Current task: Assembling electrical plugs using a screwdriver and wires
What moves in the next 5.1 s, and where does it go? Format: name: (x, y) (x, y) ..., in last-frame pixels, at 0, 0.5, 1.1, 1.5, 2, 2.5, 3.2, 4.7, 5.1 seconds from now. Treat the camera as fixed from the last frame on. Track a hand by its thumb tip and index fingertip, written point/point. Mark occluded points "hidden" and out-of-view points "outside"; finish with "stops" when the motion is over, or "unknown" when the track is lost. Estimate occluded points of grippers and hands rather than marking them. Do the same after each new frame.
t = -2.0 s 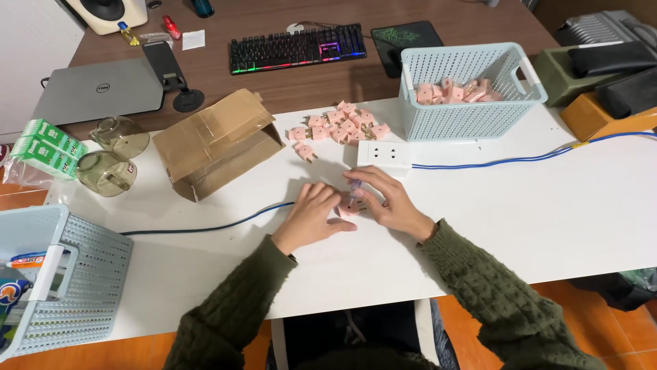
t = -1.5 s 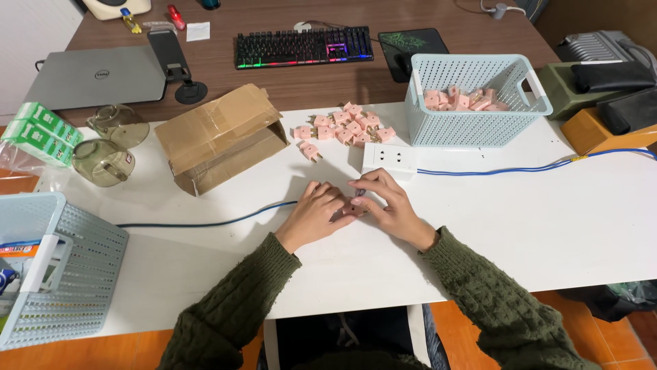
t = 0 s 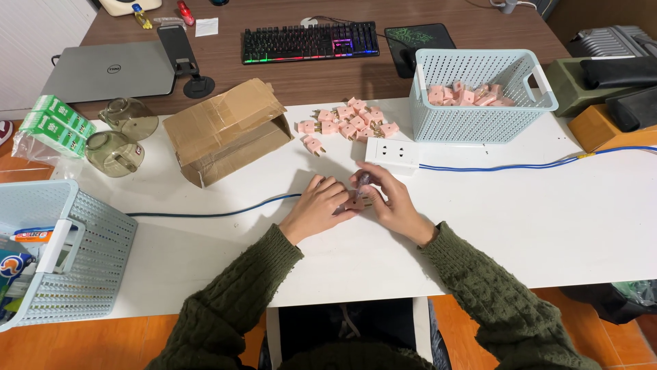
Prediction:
small clear-handled screwdriver: (360, 183) (360, 185) (367, 180) (394, 167) (379, 205) (368, 218) (358, 201) (379, 191) (385, 187)
pink two-pin plug body: (355, 203) (355, 203) (356, 202) (352, 199) (322, 167) (324, 170) (327, 172) (348, 209) (347, 209)
left hand: (356, 212)/(351, 199) (356, 213)/(350, 200) (355, 211)/(350, 201) (349, 194)/(357, 186) (310, 160)/(318, 152) (312, 163)/(320, 158) (317, 164)/(323, 158) (349, 196)/(349, 176) (355, 217)/(352, 198)
right hand: (363, 187)/(357, 165) (360, 189)/(350, 174) (365, 184)/(361, 164) (377, 170)/(386, 139) (368, 205)/(358, 205) (357, 219)/(344, 214) (352, 204)/(336, 193) (361, 190)/(360, 187) (380, 190)/(380, 184)

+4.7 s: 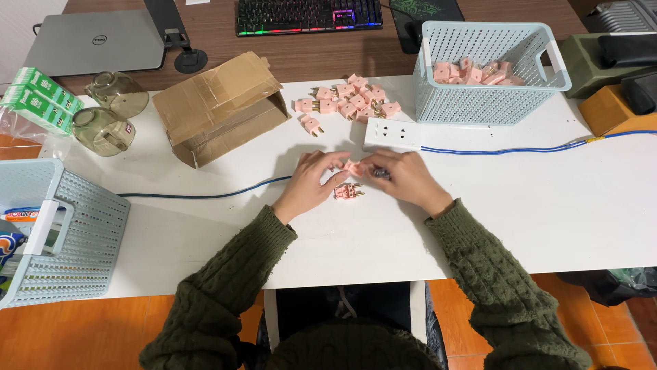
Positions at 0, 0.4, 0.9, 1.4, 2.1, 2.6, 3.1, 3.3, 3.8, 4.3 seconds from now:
small clear-handled screwdriver: (380, 173) (385, 169) (381, 146) (377, 149) (362, 162) (357, 169) stops
pink plug cover: (354, 168) (367, 169) stops
left hand: (348, 177)/(349, 156) (354, 199)/(352, 180) (351, 197)/(347, 186) (352, 196)/(350, 184) stops
right hand: (362, 172)/(360, 168) (381, 171)/(381, 166) (374, 153)/(369, 141) (379, 152)/(378, 125) (361, 168)/(358, 145) (357, 168)/(351, 151) (358, 173)/(351, 156) (359, 173)/(354, 154) (360, 170)/(353, 151) (356, 176)/(352, 158)

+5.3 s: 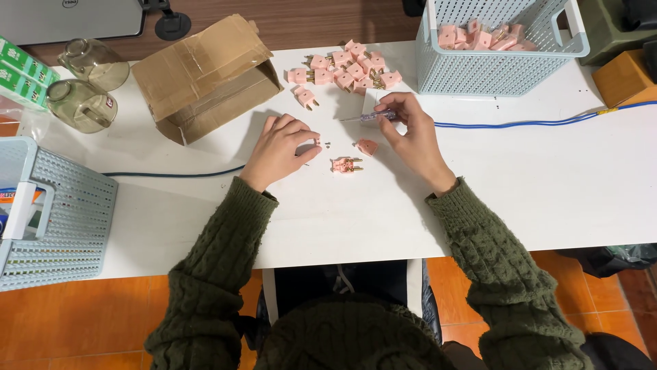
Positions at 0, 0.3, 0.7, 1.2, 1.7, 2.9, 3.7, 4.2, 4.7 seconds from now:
left hand: (318, 150)/(317, 140) (318, 152)/(317, 138) (302, 164)/(290, 155) (296, 150)/(289, 151) (316, 145)/(314, 145) (327, 142)/(325, 143) (331, 143)/(328, 147) (328, 142)/(322, 150) (337, 170)/(326, 157)
right hand: (379, 121)/(383, 103) (379, 128)/(373, 114) (379, 136)/(372, 128) (362, 151)/(372, 139) (347, 144)/(346, 134) (339, 152)/(341, 139) (339, 149)/(343, 145) (336, 151)/(340, 151) (358, 159)/(358, 151)

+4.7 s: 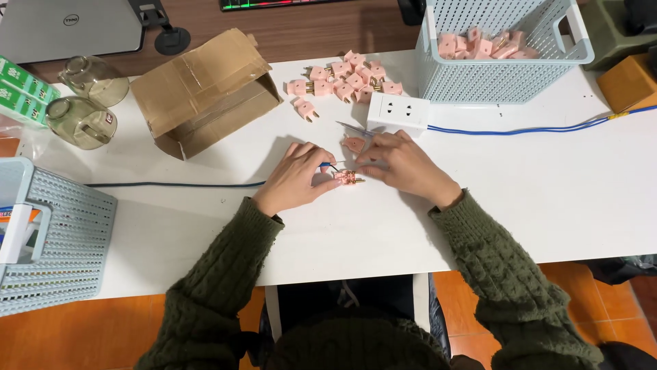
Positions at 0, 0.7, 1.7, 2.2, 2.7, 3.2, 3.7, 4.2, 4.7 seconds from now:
left hand: (339, 183)/(327, 170) (338, 185)/(326, 174) (337, 166)/(323, 167) (336, 170)/(322, 166) (336, 171)/(323, 167) (332, 162)/(323, 168) stops
right hand: (360, 172)/(360, 163) (358, 175)/(361, 170) (347, 174)/(344, 168) (348, 175)/(344, 170) (349, 170)/(349, 164) stops

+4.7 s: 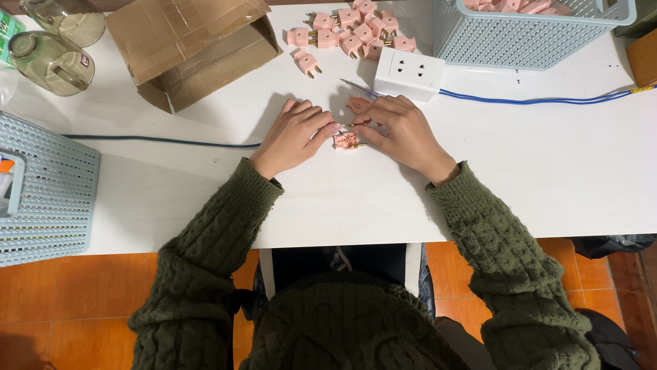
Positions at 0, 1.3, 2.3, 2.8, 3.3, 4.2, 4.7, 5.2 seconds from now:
left hand: (336, 126)/(326, 131) (340, 134)/(329, 135) (339, 149)/(342, 135) (337, 147)/(338, 143) (337, 146)/(339, 139) (336, 145)/(337, 141) stops
right hand: (354, 128)/(356, 122) (347, 135)/(347, 129) (351, 137)/(353, 133) (351, 140)/(354, 136) (356, 139)/(355, 137) (361, 141)/(359, 139) stops

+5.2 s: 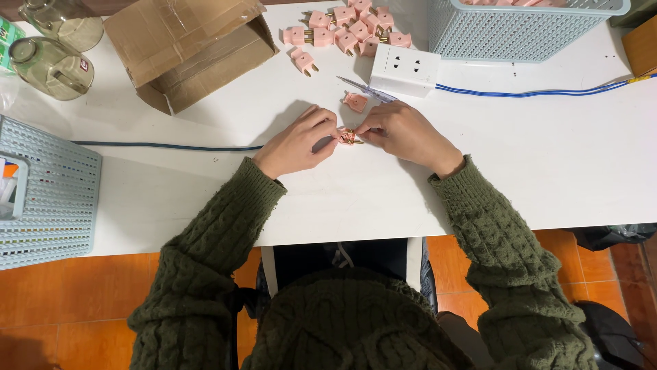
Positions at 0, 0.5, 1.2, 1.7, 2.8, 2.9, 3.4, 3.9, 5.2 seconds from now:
small clear-handled screwdriver: (369, 90) (369, 90) (373, 68) (381, 80) (361, 104) (362, 102) (359, 111) (357, 114) (362, 111)
right hand: (360, 136)/(358, 136) (361, 136)/(359, 136) (382, 84)/(392, 69) (390, 73)/(381, 54) (363, 101)/(354, 82) (358, 107)/(362, 79) (350, 118)/(349, 96) (355, 114)/(342, 96) (354, 115)/(352, 98)

